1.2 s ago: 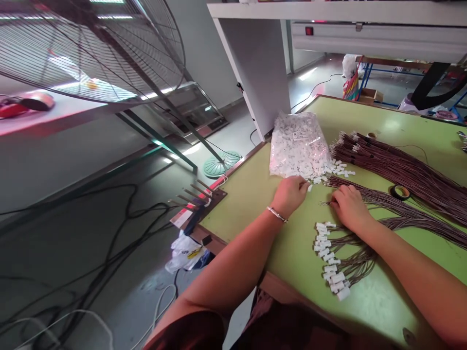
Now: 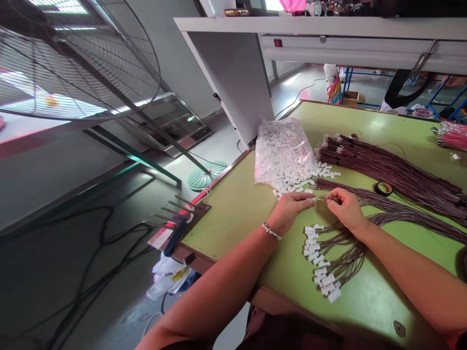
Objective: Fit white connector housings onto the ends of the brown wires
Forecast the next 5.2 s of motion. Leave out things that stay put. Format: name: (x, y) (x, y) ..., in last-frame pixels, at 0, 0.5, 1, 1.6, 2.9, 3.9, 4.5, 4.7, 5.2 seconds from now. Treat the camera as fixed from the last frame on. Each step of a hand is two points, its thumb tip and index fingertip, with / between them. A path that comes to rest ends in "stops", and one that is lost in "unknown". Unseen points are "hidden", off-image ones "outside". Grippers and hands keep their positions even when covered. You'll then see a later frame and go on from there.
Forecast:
white connector housing: (313, 199) (312, 200) (313, 200) (315, 200) (320, 205) stops
left hand: (316, 201)/(315, 197) (315, 203)/(315, 195) (317, 203)/(314, 197) (316, 203)/(314, 196) (321, 208)/(318, 205) stops

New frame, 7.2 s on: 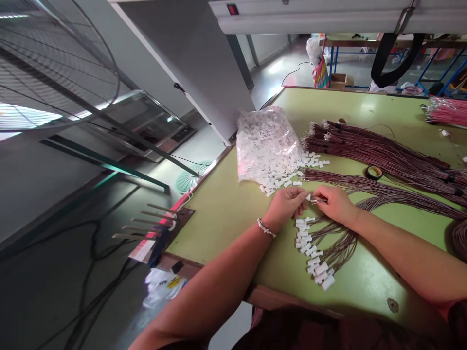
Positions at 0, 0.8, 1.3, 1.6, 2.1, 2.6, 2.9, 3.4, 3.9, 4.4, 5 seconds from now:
left hand: (311, 193)/(307, 202) (314, 195)/(312, 194) (313, 194)/(309, 205) (313, 193)/(307, 206) (311, 192)/(306, 205) (308, 188)/(304, 200) (310, 190)/(305, 203) stops

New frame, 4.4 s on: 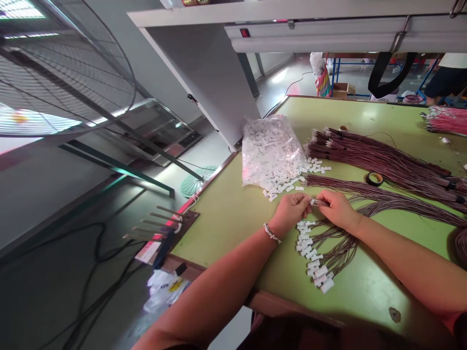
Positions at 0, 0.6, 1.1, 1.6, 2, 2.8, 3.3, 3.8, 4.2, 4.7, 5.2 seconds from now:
white connector housing: (312, 202) (312, 200) (312, 200) (306, 217) stops
brown wire: (320, 202) (319, 201) (319, 199) (322, 216) stops
white connector housing: hidden hidden hidden (299, 187) (295, 185) (306, 195) (306, 195) (314, 198) stops
brown wire: hidden hidden hidden (316, 190) (324, 192) (319, 192) (320, 192) (320, 196) stops
left hand: (312, 198)/(310, 208) (310, 198)/(310, 209) (309, 196)/(309, 208) (301, 192)/(307, 190) (297, 191)/(303, 186) (305, 195)/(306, 194) (305, 194)/(303, 193) (313, 199)/(312, 200) (313, 202)/(311, 201) (314, 203)/(313, 203) (311, 202)/(308, 205)
right hand: (320, 206)/(319, 208) (318, 204)/(319, 207) (318, 202)/(320, 206) (315, 194)/(314, 194) (318, 194)/(322, 200) (319, 193)/(322, 199) (319, 195)/(322, 201) (317, 198)/(320, 203) (319, 201)/(321, 206) stops

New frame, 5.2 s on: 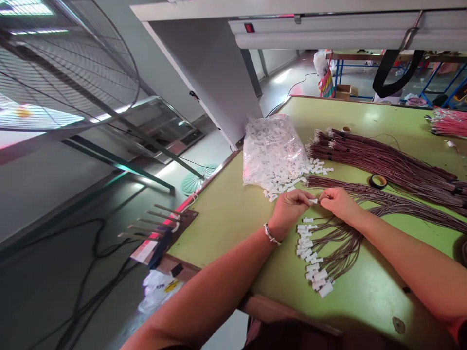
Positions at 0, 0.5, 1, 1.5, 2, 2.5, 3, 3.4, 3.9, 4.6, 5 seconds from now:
white connector housing: (314, 201) (315, 201) (312, 201) (318, 202) (309, 213) hidden hidden hidden hidden hidden hidden
brown wire: (322, 199) (322, 199) (321, 200) (324, 200) (323, 216) hidden hidden hidden hidden hidden hidden
white connector housing: hidden hidden hidden hidden hidden (293, 188) (303, 201) (311, 206) stops
left hand: (313, 204)/(310, 207) (313, 204)/(313, 208) (318, 202)/(317, 201) (318, 204)/(319, 204) (313, 217)/(315, 217) (293, 190)/(296, 191) (302, 195)/(305, 196) (314, 203)/(311, 207) (309, 198)/(309, 202) (316, 205)/(313, 204) (317, 206)/(313, 205)
right hand: (323, 202)/(325, 207) (320, 202)/(322, 207) (321, 203)/(324, 207) (322, 203)/(323, 207) (318, 199)/(322, 205) (319, 198)/(316, 198) (325, 201)/(324, 202) (322, 203)/(321, 204) (323, 204)/(321, 205) (320, 204)/(318, 206) (322, 206)/(321, 210)

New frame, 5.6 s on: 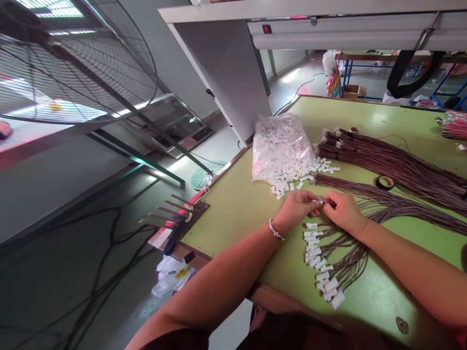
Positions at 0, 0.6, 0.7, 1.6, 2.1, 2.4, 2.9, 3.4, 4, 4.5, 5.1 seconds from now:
white connector housing: (319, 202) (320, 202) (320, 201) (320, 201) (319, 203) (319, 203) (314, 229) (311, 222) stops
brown wire: (327, 202) (327, 203) (327, 202) (327, 202) (326, 205) (326, 204) (331, 224) (328, 221) stops
white connector housing: hidden hidden hidden hidden hidden hidden hidden (298, 182) (312, 195) (315, 197) (317, 198)
brown wire: hidden hidden hidden hidden hidden hidden (329, 188) (326, 194) stops
left hand: (325, 203)/(321, 204) (324, 203)/(319, 205) (324, 203)/(319, 204) (322, 200)/(318, 205) (321, 201)/(316, 204) (324, 203)/(319, 205) (316, 218)/(312, 221) (296, 188)/(303, 184) (313, 194)/(311, 195) (316, 196)/(313, 198) (319, 198)/(315, 198)
right hand: (326, 204)/(325, 208) (327, 205)/(323, 207) (327, 205)/(323, 208) (326, 206)/(323, 208) (326, 207)/(326, 209) (326, 206)/(324, 208) (325, 193)/(323, 195) (324, 196)/(325, 203) (326, 199)/(326, 204) stops

